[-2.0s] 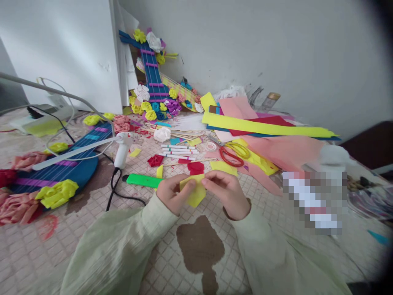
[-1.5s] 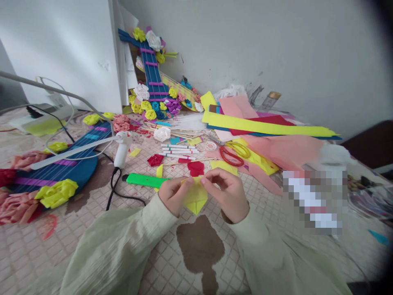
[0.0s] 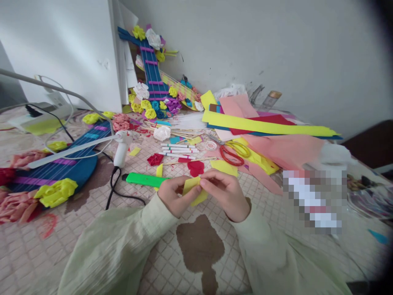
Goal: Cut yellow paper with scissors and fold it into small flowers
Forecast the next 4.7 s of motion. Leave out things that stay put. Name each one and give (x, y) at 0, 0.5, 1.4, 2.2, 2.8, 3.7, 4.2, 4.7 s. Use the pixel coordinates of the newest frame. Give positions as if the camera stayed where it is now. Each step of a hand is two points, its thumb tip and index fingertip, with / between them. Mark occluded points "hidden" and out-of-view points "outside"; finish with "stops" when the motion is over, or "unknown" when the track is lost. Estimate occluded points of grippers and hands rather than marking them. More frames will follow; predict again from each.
left hand: (203, 188)/(200, 191) (202, 189)/(201, 194) (202, 192)/(199, 199) (200, 190)/(199, 195) (199, 188)/(198, 192) (198, 188)/(195, 192) (200, 190)/(192, 200) (201, 191)/(195, 199)

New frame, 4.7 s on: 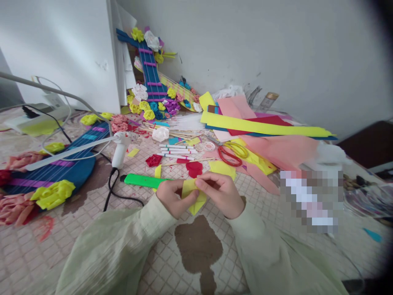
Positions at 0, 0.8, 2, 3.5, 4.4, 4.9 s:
left hand: (199, 191)/(194, 199) (191, 179)/(189, 177) (193, 179)/(193, 178) (196, 185)/(194, 181) (194, 183)/(190, 176) (196, 183)/(191, 177)

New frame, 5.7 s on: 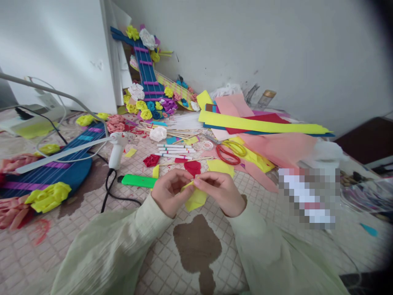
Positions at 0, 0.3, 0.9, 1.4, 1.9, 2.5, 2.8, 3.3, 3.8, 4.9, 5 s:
small yellow paper piece: (195, 197) (196, 197) (195, 197) (195, 198) (196, 196) (196, 194) (191, 188) (188, 187) (198, 199) (197, 195) (197, 195)
left hand: (196, 187)/(192, 180) (196, 188)/(192, 181) (196, 186)/(192, 180) (193, 185)/(191, 179) (191, 184)/(189, 177) (196, 185)/(196, 187) (191, 178)/(191, 184) (191, 181)/(187, 189) (185, 193)/(189, 188) (191, 203)/(193, 202) (191, 202)/(192, 202)
right hand: (195, 183)/(193, 185) (195, 182)/(193, 183) (194, 182)/(192, 184) (195, 183)/(193, 186) (197, 181)/(196, 183) (198, 178)/(196, 180) (198, 179)/(195, 183) (205, 187)/(196, 181) (211, 199)/(206, 199) (207, 202)/(202, 200) (206, 201)/(203, 200)

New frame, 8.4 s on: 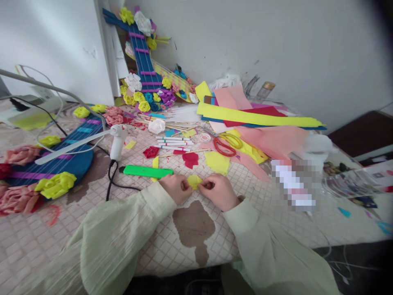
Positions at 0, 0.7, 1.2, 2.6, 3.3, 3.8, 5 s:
left hand: (190, 189)/(186, 191) (189, 187)/(183, 188) (186, 188)/(183, 190) (193, 184)/(199, 184) (194, 193)/(195, 182) (191, 187)/(192, 183) (191, 190)/(190, 191)
right hand: (201, 186)/(203, 190) (200, 188)/(206, 189) (204, 188)/(207, 189) (211, 182)/(200, 176) (206, 184)/(202, 184) (207, 184)/(203, 184) (204, 192)/(202, 191)

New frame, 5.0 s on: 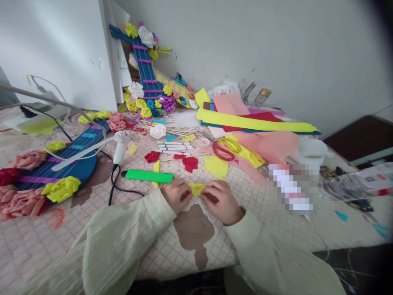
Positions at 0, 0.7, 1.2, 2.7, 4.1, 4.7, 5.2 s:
left hand: (190, 194)/(190, 195) (191, 192)/(189, 195) (190, 191)/(188, 194) (187, 190)/(187, 191) (194, 192)/(197, 182) (195, 190)/(197, 188) (197, 190)/(197, 193)
right hand: (203, 195)/(202, 195) (202, 191)/(205, 195) (201, 189)/(205, 194) (204, 192)/(208, 193) (201, 191)/(197, 184) (201, 190)/(198, 186) (202, 186)/(198, 186)

